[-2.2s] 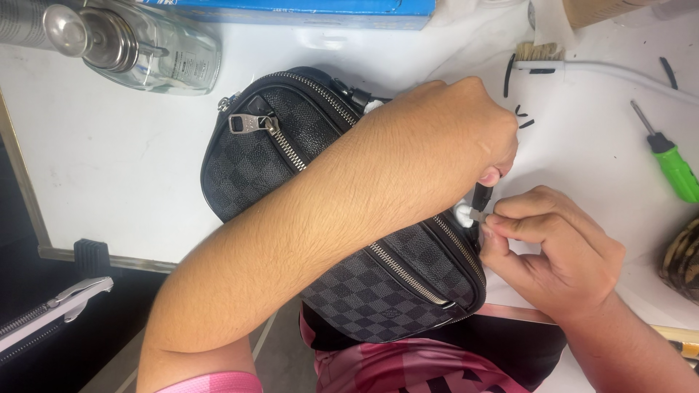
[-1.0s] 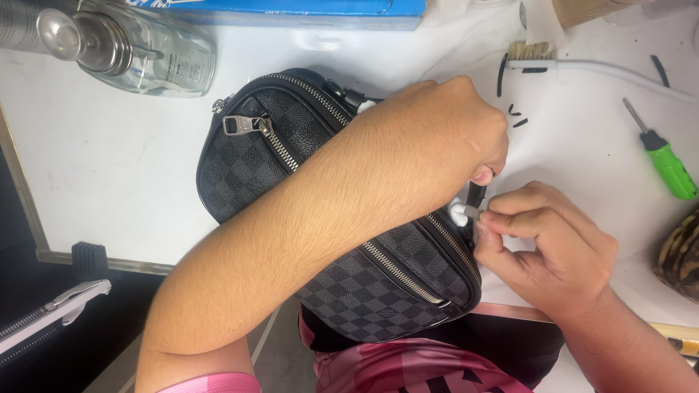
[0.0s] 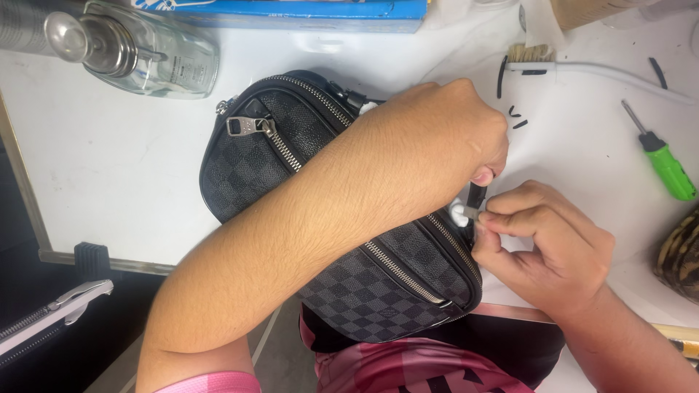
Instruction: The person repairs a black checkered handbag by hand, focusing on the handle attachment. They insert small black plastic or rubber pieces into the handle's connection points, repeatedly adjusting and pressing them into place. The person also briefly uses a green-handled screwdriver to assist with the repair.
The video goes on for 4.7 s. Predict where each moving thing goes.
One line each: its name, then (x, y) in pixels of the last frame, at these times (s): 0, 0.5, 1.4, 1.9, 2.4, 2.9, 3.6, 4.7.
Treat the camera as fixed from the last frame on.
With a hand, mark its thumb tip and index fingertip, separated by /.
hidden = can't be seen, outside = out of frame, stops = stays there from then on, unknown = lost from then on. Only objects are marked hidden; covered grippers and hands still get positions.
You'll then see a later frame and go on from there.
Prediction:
black checkered handbag: (342, 205) (340, 207) (338, 209) (337, 208) (342, 208) (331, 206) (323, 178) (311, 159)
small metal razor blade: (472, 213) (514, 199) (515, 215) (531, 208) (487, 228) (509, 186) hidden hidden
left hand: (487, 167)/(476, 169) (477, 196)/(475, 184) (460, 235)/(487, 186) (482, 191)/(493, 188) (553, 105)/(525, 67) (422, 267)/(434, 207) (430, 250)/(408, 236) (418, 183)/(475, 129)
right hand: (480, 209)/(498, 218) (527, 196)/(539, 186) (529, 215)/(536, 204) (543, 207)/(555, 187) (494, 231)/(498, 216) (521, 187)/(535, 176) (506, 176)/(512, 171) (472, 205)/(466, 189)

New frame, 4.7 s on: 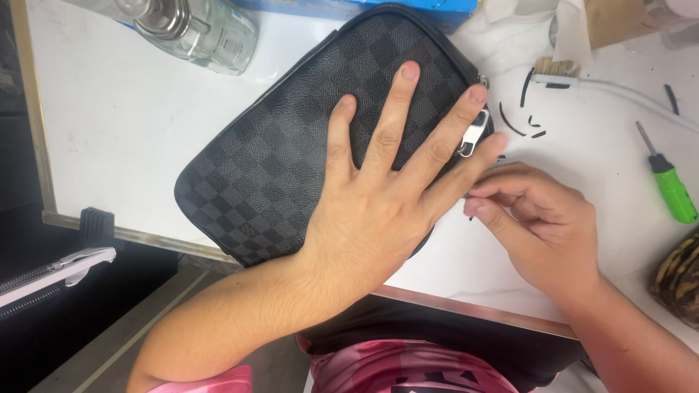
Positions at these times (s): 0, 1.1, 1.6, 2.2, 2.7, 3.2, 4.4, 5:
left hand: (436, 178)/(502, 131) (425, 201)/(414, 74) stops
right hand: (481, 208)/(477, 192) (464, 203)/(462, 194) (460, 201)/(454, 192) (461, 205)/(455, 196) (461, 207)/(454, 197) (459, 210)/(452, 201) (466, 214)/(460, 206) (459, 204)/(458, 193)

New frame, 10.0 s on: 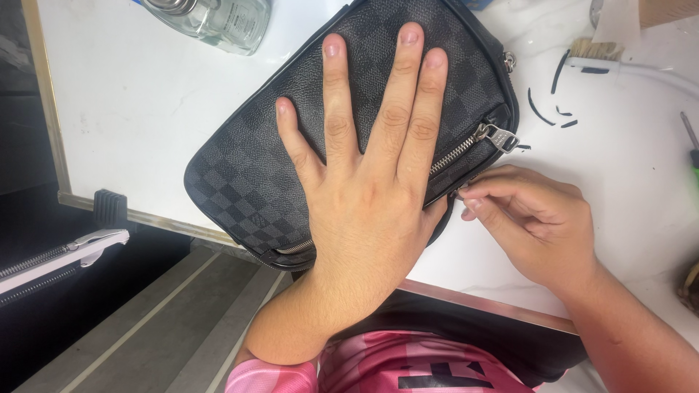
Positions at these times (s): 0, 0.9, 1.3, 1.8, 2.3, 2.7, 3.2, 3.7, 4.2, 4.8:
small metal razor blade: (459, 195) (458, 198) (458, 200) (458, 199) (465, 199) (465, 208) (533, 199) (508, 207) hidden hidden
right hand: (476, 201)/(467, 191) (473, 205)/(465, 196) (473, 207)/(463, 198) (471, 208)/(463, 199) (481, 206)/(475, 197) (479, 215)/(475, 202) (544, 180)/(552, 183) (519, 198)/(523, 194) (495, 201)/(486, 198) (489, 208)/(483, 207)

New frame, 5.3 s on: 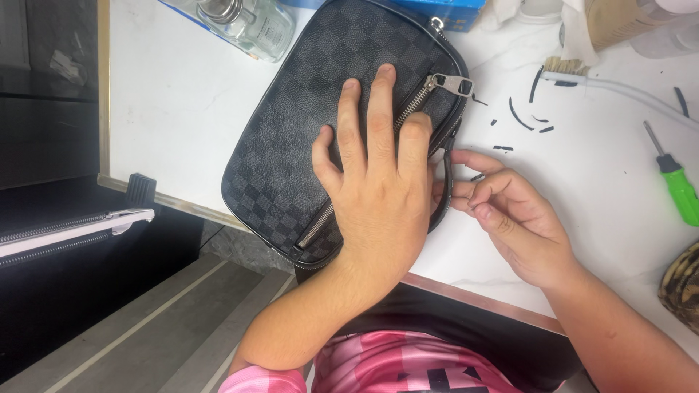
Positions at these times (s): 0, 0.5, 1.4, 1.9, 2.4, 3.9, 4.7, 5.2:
black checkered handbag: (347, 131) (340, 129) (363, 128) (364, 132) (352, 135) (347, 153) (353, 160) (352, 160)
small metal razor blade: hidden hidden hidden hidden (461, 242) (472, 208) (468, 210) (466, 208)
left hand: (421, 151)/(418, 121) (424, 145)/(419, 120) (372, 177)/(354, 135) (379, 173)/(358, 135) (371, 171)/(349, 134) (406, 212)/(371, 145) (412, 221)/(369, 164) (414, 221)/(371, 164)
right hand: (481, 204)/(474, 205) (483, 201)/(474, 198) (417, 270)/(423, 266) (415, 262)/(420, 259) (469, 230)/(471, 229) (486, 219)/(483, 205) (480, 217)/(482, 208) (478, 215)/(479, 209)

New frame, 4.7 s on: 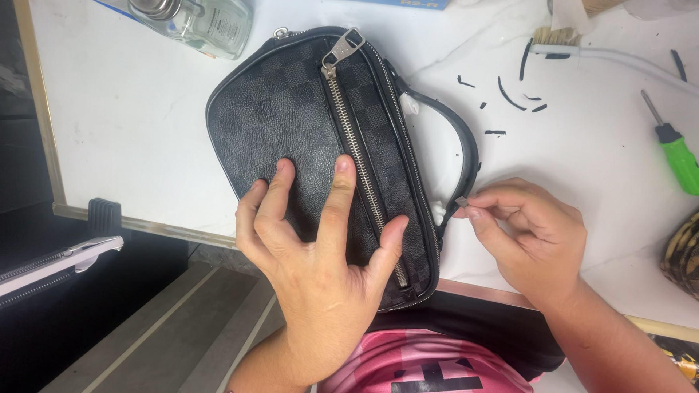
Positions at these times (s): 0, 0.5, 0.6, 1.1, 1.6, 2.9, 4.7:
small metal razor blade: (462, 202) (460, 200) (461, 201) (457, 203) (461, 200) (457, 201) (447, 206)
right hand: (475, 208)/(476, 200) (473, 207)/(473, 201) (473, 207)/(472, 200) (470, 211)/(469, 204) (471, 207)/(473, 200) (468, 208)/(470, 201) (463, 214)/(460, 207)

